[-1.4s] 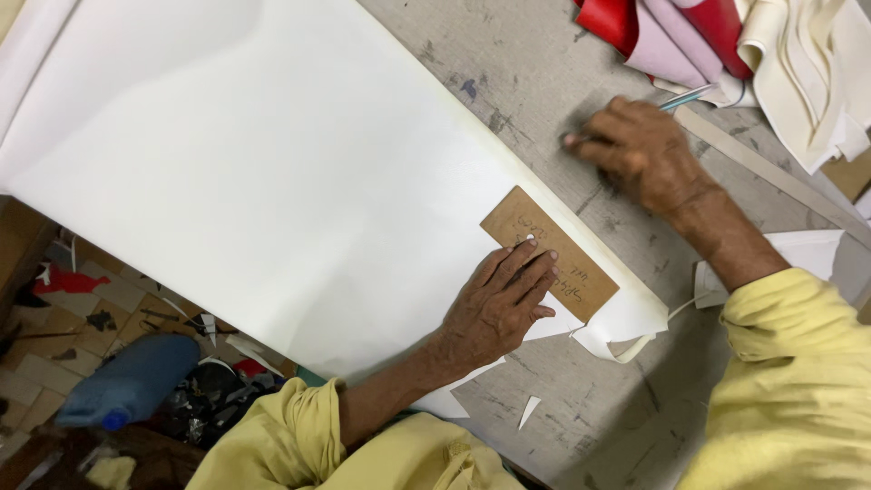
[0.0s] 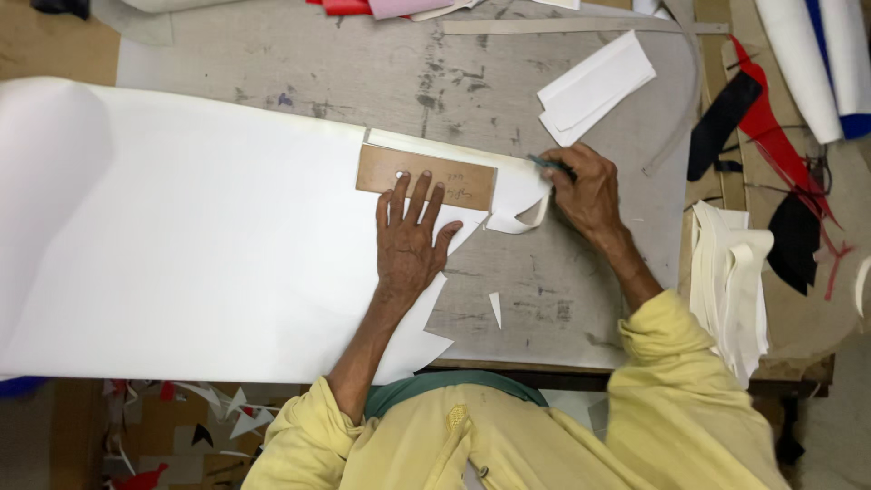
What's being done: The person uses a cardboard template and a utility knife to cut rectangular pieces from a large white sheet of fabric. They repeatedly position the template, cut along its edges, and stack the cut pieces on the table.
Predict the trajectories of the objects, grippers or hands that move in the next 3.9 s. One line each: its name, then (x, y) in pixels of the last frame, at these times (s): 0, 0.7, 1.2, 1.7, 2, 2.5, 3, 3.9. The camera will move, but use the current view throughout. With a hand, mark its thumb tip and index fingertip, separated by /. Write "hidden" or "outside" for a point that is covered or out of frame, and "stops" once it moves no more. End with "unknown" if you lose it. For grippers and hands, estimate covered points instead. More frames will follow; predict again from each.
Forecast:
brown cardboard template: (426, 177) (416, 176) (425, 176) (435, 177) (419, 173) (417, 167) (426, 162) (423, 157)
teal utility knife: (551, 165) (607, 402) (593, 437) (583, 465) (604, 331) (580, 279) (573, 269) (583, 273)
curled white fabric offcut: (520, 195) (592, 381) outside hidden hidden hidden hidden hidden
right hand: (544, 172)/(543, 160) (599, 394)/(604, 397) outside (578, 467)/(595, 458) (602, 340)/(620, 332) (585, 298)/(597, 280) (580, 285)/(596, 267) (581, 281)/(592, 284)

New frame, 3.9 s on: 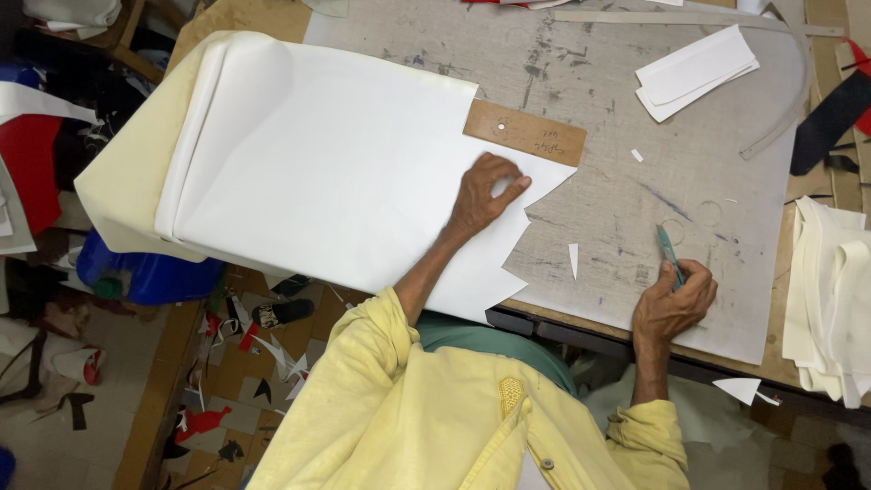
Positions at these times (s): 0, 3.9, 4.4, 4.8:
left hand: (530, 183)/(512, 183) (537, 194)/(510, 210) stops

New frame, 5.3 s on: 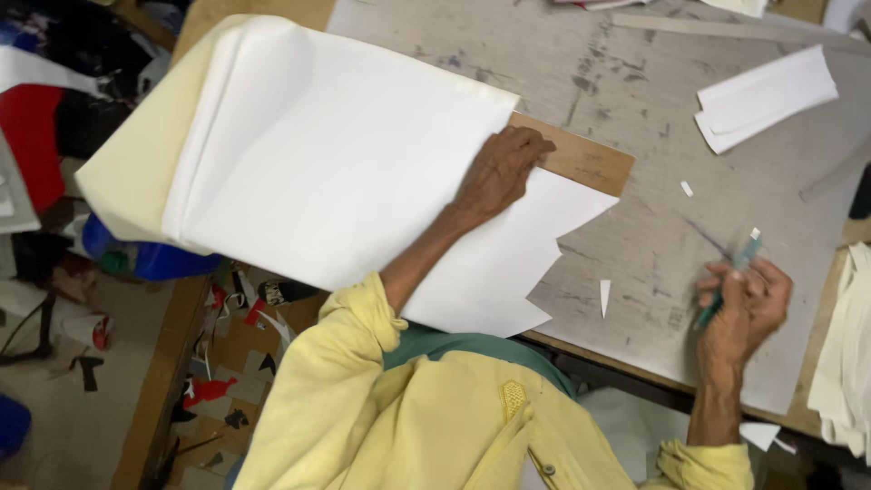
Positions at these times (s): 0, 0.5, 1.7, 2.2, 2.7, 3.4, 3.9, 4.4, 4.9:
brown cardboard template: (572, 154) (571, 170) (581, 167) (531, 76) (515, 182) (682, 225) (585, 302) (440, 240) (489, 216)
teal utility knife: (729, 276) hidden (683, 261) (642, 216) (823, 155) outside (802, 368) (734, 328) (593, 328)
white rectangular fabric piece: hidden hidden hidden (555, 163) (708, 133) stops
left hand: (536, 158)/(545, 148) (535, 156)/(552, 159) (539, 187)/(559, 157) (503, 103)/(502, 99) (493, 198)/(486, 165) (601, 238)/(620, 231) (525, 295)/(525, 283) (413, 252)/(409, 236) (471, 186)/(481, 184)
right hand: (730, 274)/(743, 265) (549, 202)/(535, 173) (682, 268)/(661, 239) (613, 210)/(600, 178) (817, 165)/(827, 152) (865, 468)/outside (800, 376)/(791, 375) (731, 339)/(724, 331) (595, 339)/(590, 330)

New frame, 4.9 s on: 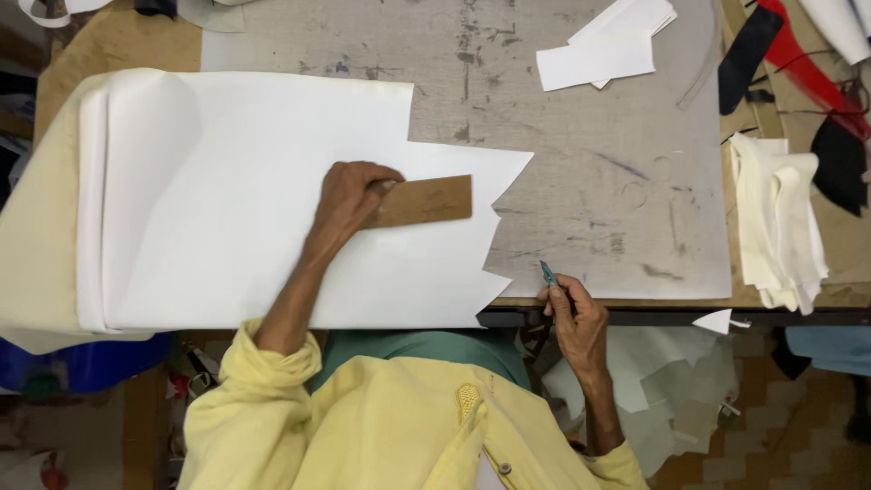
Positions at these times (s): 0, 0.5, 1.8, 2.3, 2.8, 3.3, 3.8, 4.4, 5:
brown cardboard template: (416, 201) (426, 161) (403, 191) (403, 191) (403, 191) (449, 170) (437, 175) (439, 156) (446, 145)
teal utility knife: (548, 276) (533, 240) (531, 158) (535, 119) (520, 99) (502, 242) (475, 249) (478, 253) (477, 258)
large white fabric sheet: (259, 204) (259, 204) (282, 205) (248, 179) (238, 192) stops
left hand: (392, 182)/(401, 178) (395, 200)/(384, 161) (256, 95)/(245, 90) (154, 34)/(146, 62) (368, 228)/(370, 173) (432, 252)/(429, 189) (409, 149)/(419, 129) (415, 154)/(417, 127) (417, 153)/(418, 129)
right hand: (553, 286)/(547, 280) (533, 225)/(526, 222) (513, 169)/(530, 172) (510, 124)/(519, 127) (500, 116)/(519, 101) (481, 248)/(485, 237) (456, 246)/(462, 238) (454, 246)/(461, 238) (454, 248)/(459, 248)

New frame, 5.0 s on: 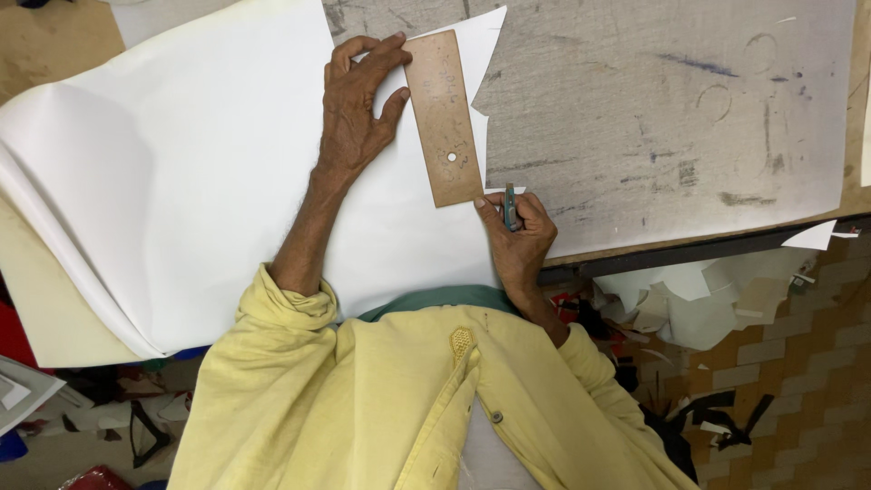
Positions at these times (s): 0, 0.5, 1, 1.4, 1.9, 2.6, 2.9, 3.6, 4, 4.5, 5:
brown cardboard template: (444, 120) (440, 114) (422, 110) (412, 106) (400, 100) (411, 104) (417, 107) (421, 104) (427, 111) (438, 127) (449, 129)
teal utility knife: (510, 208) (514, 207) (523, 206) (549, 182) (501, 16) (587, 4) (526, 41) (491, 89) (534, 148) (585, 216) (475, 12)
small triangular white fabric scrap: hidden hidden hidden hidden hidden (479, 41) (479, 41) (479, 41) (479, 41) (479, 41) (460, 65)
left hand: (414, 92)/(408, 58) (415, 89)/(417, 58) (443, 118)/(425, 62) (447, 115)/(439, 72) (471, 155)/(451, 73) (472, 160)/(458, 82) (472, 170)/(459, 83) (471, 194)/(461, 92) (470, 191)/(458, 93) (464, 168)/(451, 69) (444, 152)/(435, 64)
right hand: (480, 201)/(488, 199) (482, 198)/(489, 198) (490, 198)/(495, 196) (545, 175)/(546, 153) (469, 26)/(432, 19) (506, 16)/(491, 20) (526, 33)/(514, 24) (481, 68)/(480, 63) (496, 225)/(495, 203) (581, 221)/(567, 199) (467, 39)/(466, 25)

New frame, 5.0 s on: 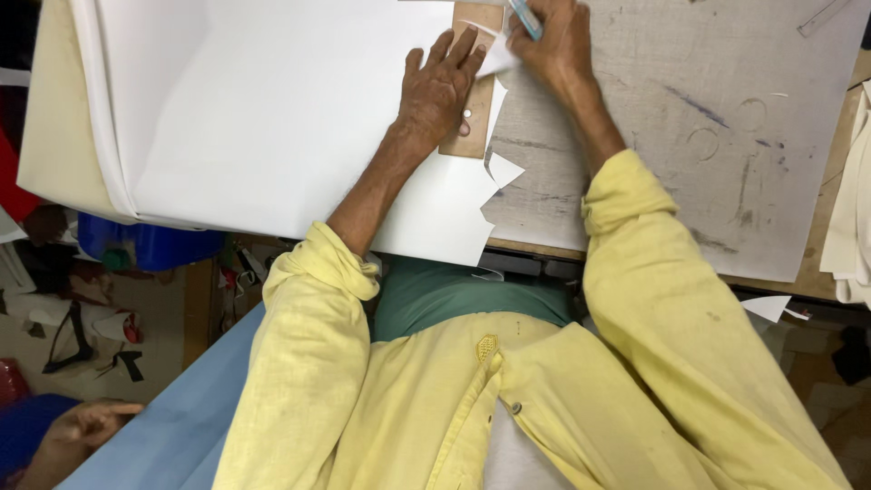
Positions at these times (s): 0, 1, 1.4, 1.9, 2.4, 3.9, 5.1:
brown cardboard template: (470, 82) (496, 106) (491, 106) (499, 107) (498, 99) (396, 65) (423, 92)
teal utility knife: (525, 18) (474, 108) (468, 51) hidden hidden (563, 151) (451, 183)
white rectangular fabric piece: hidden hidden hidden hidden hidden (472, 78) (599, 12)
left hand: (461, 135)/(478, 52) (511, 64)/(508, 66) (503, 46)/(523, 60) (514, 80)/(508, 82) (496, 99)/(504, 79) (382, 63)/(371, 32) (403, 59)/(412, 31)
right hand: (511, 39)/(514, 27) (476, 115)/(481, 99) (468, 47)/(473, 19) (460, 156)/(465, 119) (457, 210)/(461, 163) (505, 143)/(478, 100) (431, 176)/(440, 161)

